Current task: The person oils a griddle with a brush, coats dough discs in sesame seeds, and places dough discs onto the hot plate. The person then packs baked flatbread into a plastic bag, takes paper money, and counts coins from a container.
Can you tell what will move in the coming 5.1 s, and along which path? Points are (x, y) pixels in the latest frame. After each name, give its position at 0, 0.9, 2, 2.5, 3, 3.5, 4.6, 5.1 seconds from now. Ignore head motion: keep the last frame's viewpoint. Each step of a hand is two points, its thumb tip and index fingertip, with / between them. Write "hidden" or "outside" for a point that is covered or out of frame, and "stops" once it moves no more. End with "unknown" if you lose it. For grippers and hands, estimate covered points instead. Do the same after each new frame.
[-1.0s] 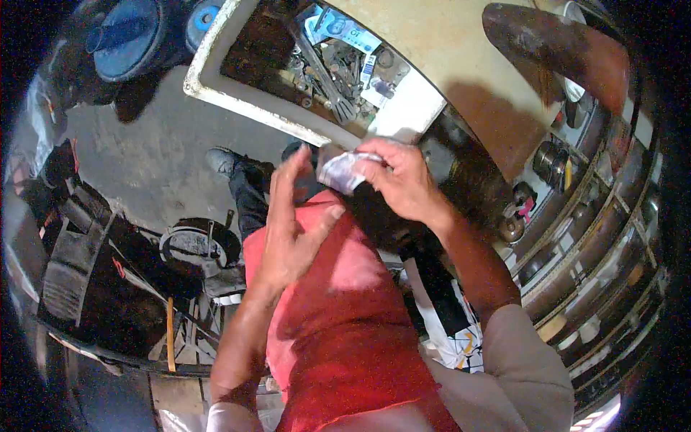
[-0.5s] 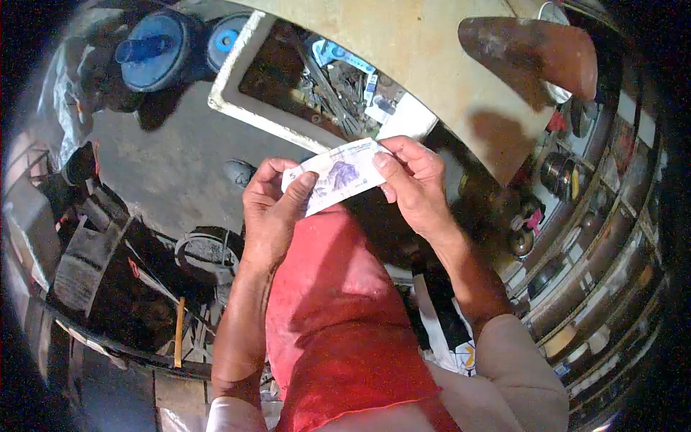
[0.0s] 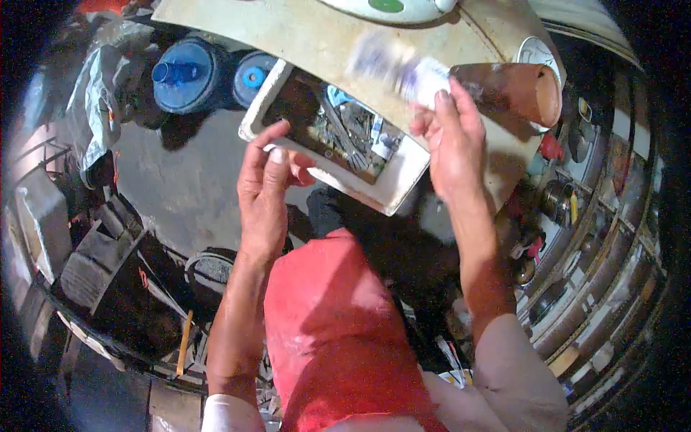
purple and white banknote: (402, 70) (438, 77) stops
left hand: (280, 154)/(287, 133) (302, 238)/(303, 231) (303, 218)/(304, 211) (305, 186)/(307, 175) (287, 154)/(321, 147) (267, 156)/(314, 141) (273, 162)/(319, 149) (276, 170)/(315, 160)
right hand: (436, 99)/(435, 87) (345, 153)/(340, 135) (351, 133)/(351, 129) (344, 115)/(347, 112) (359, 130)/(360, 125) (361, 123)/(365, 118) (328, 178)/(326, 177) (360, 119)/(359, 115)

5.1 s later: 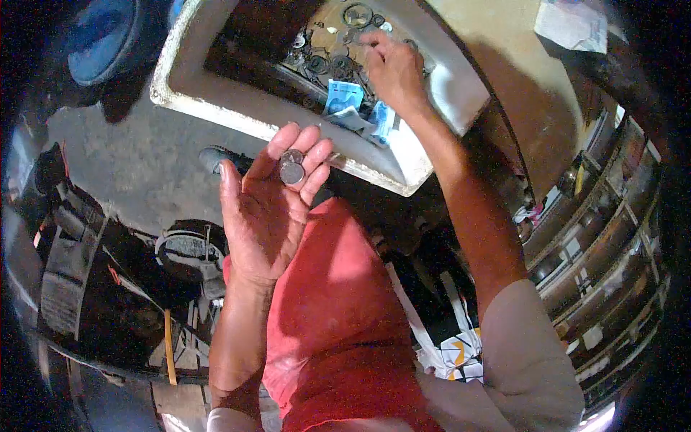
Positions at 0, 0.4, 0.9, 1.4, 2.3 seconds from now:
small silver coin: (292, 159) (291, 170) (305, 177) (305, 178) (296, 156)
larger silver coin: (292, 173) (290, 184) (303, 189) (303, 191) (294, 176)
small blue and white box: (381, 65) (379, 65) hidden hidden (376, 88)
left hand: (216, 160)/(293, 127) (224, 171)/(295, 140) (244, 175)/(312, 149) (243, 178)/(311, 150) (201, 164)/(296, 122)
right hand: (368, 49)/(364, 44) (371, 72)/(368, 54) (385, 76)/(391, 70) (363, 47)/(362, 37) (341, 152)/(345, 138)

